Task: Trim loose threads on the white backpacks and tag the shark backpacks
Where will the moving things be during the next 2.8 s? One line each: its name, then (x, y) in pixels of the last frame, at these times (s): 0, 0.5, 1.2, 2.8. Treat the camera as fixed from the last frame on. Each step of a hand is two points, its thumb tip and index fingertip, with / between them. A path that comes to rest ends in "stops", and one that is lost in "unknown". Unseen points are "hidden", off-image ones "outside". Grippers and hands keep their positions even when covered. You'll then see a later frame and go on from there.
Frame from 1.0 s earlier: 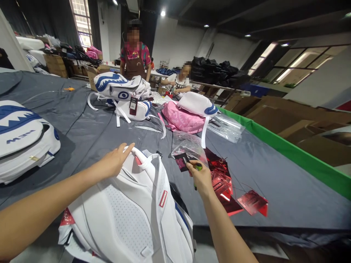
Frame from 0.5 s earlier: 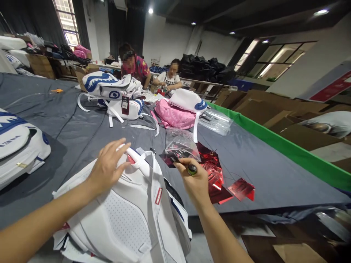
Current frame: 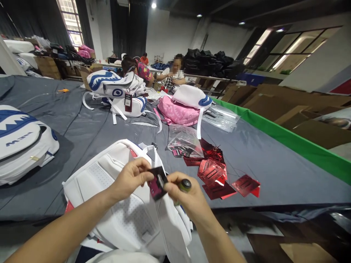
white shark backpack: (126, 205) (126, 205) (120, 200) (130, 198)
black and pink tag: (157, 183) (151, 179) (128, 164) hidden
green pen-shaped tool: (184, 186) (168, 188) (141, 165) hidden
left hand: (156, 177)/(149, 175) (147, 178)/(148, 181) (112, 172)/(114, 170) (109, 167)/(103, 152)
right hand: (163, 183)/(165, 189) (159, 180)/(159, 185) (142, 166)/(136, 162) unknown

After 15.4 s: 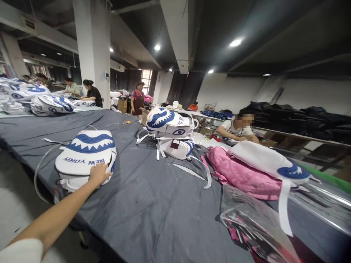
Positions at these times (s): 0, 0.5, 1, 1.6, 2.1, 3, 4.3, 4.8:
white shark backpack: (87, 161) (115, 174) (173, 262) (168, 252) (167, 252) (153, 260) (153, 258) (151, 251)
left hand: (111, 172)/(108, 170) (117, 155)/(111, 160) unknown

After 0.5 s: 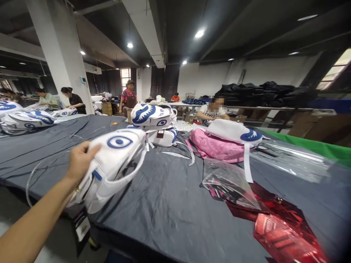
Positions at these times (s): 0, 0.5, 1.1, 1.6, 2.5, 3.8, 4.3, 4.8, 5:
white shark backpack: (107, 169) (166, 222) (163, 218) (161, 217) (150, 225) (151, 225) (149, 221) (146, 208) (146, 206)
green pen-shaped tool: hidden (229, 260) (209, 223) (201, 225) (188, 228) (185, 240) (203, 220) (192, 214) (190, 214)

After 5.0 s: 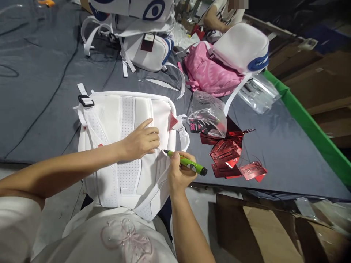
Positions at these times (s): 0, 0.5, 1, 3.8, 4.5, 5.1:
white shark backpack: (129, 152) (127, 149) (127, 148) (136, 189) (144, 181) (149, 177)
green pen-shaped tool: (185, 162) (177, 157) (181, 151) (157, 191) (156, 131) (160, 147)
left hand: (156, 149)/(154, 148) (156, 147)/(152, 147) (156, 146)/(152, 146) (138, 151)/(158, 123) (137, 144)/(148, 118) (143, 145)/(157, 121)
right hand: (176, 151)/(176, 154) (166, 150)/(168, 150) (168, 144)/(169, 149) (145, 185)/(139, 182) (150, 148)/(151, 126) (153, 152)/(156, 133)

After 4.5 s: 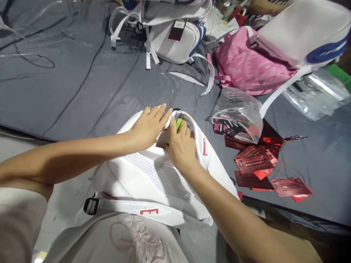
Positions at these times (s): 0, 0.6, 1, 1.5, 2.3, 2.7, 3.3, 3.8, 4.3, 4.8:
white shark backpack: (159, 174) (165, 170) (160, 168) (156, 165) (153, 165) (153, 165) (156, 166) (162, 172) (172, 179) (173, 181)
green pen-shaped tool: (177, 126) (180, 142) (180, 147) (174, 150) (174, 152) (174, 152) (170, 152) (172, 152) (172, 151) (165, 159)
left hand: (156, 136)/(171, 110) (162, 138)/(181, 115) (161, 135)/(180, 114) (159, 135)/(179, 115) (158, 136)/(179, 115) (157, 136)/(178, 116) (154, 135)/(178, 116) (154, 133)/(179, 114) (152, 138)/(169, 108) (147, 144)/(165, 109)
right hand: (169, 142)/(173, 119) (172, 146)/(178, 127) (174, 148)/(168, 147) (171, 151)/(166, 150) (170, 152)/(165, 151) (170, 151)/(168, 151) (168, 152)/(168, 153) (167, 151)/(162, 149) (166, 150)/(161, 148) (162, 159)/(156, 152)

